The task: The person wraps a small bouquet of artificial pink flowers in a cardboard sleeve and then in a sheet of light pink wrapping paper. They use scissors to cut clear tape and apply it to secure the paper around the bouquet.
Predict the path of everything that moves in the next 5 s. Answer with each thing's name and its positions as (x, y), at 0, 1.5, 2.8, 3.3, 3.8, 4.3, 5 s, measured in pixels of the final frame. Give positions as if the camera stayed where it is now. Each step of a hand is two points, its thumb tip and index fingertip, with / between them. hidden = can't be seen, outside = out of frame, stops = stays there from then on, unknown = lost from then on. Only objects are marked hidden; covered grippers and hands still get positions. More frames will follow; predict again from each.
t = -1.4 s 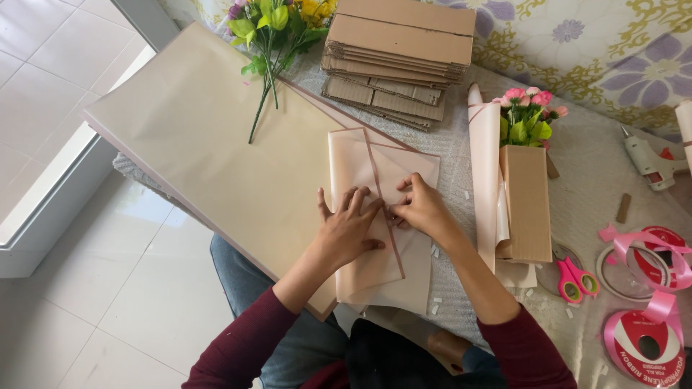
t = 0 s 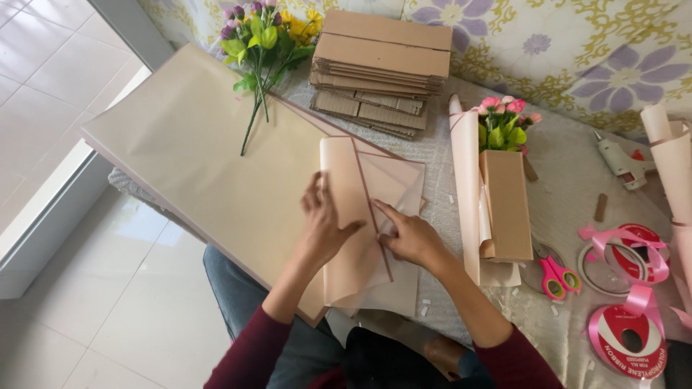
small light pink wrapping paper sheet: (368, 227) (365, 234) (377, 234) (351, 212) (337, 222) (362, 216) (346, 213)
left hand: (365, 226)/(324, 173) (321, 159)/(334, 160) (354, 157)/(346, 154) (268, 120)/(278, 127) (290, 191)/(297, 170) (278, 181)/(255, 182) (300, 189)/(268, 158)
right hand: (380, 242)/(369, 205) (375, 215)/(378, 211) (417, 282)/(421, 271) (378, 296)/(412, 224) (380, 297)/(380, 252) (398, 241)/(438, 200) (435, 245)/(480, 215)

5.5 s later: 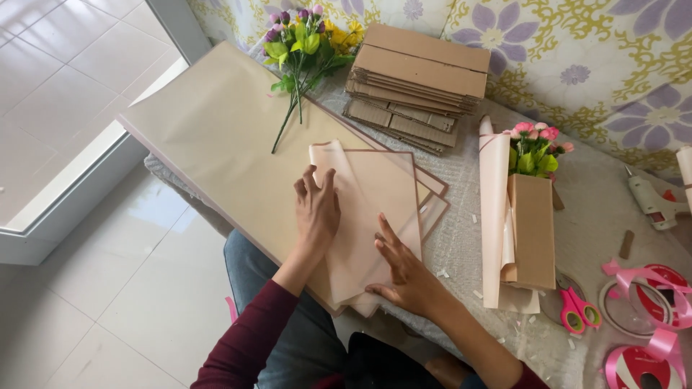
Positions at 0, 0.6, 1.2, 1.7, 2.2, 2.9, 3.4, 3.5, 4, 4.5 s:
small light pink wrapping paper sheet: (368, 225) (380, 239) (397, 241) (385, 245) (390, 247) (389, 248) (386, 253) stops
left hand: (332, 193)/(330, 174) (339, 202)/(324, 174) (369, 251)/(359, 206) (375, 258)/(371, 218) (374, 267)/(377, 233) (374, 267)/(378, 234) (374, 265)/(377, 227) (371, 246)/(376, 223) (377, 223)/(379, 221) (370, 213)/(374, 208)
right hand: (362, 288)/(371, 240) (403, 254)/(427, 207) (434, 213)/(469, 159) (384, 212)/(411, 176) (386, 251)/(404, 212) (392, 222)/(420, 184) (392, 226)/(418, 187) (392, 229)/(419, 187) (383, 236)/(415, 185) (377, 237)/(403, 206)

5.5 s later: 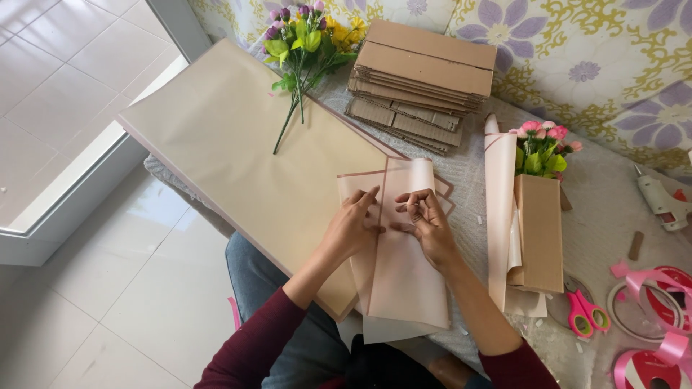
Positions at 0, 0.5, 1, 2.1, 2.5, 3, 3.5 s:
left hand: (381, 231)/(377, 190) (380, 225)/(384, 206) (386, 249)/(390, 209) (384, 258)/(389, 210) stops
right hand: (410, 202)/(410, 204) (395, 231)/(400, 212) (399, 226)/(410, 207) (382, 233)/(389, 212) stops

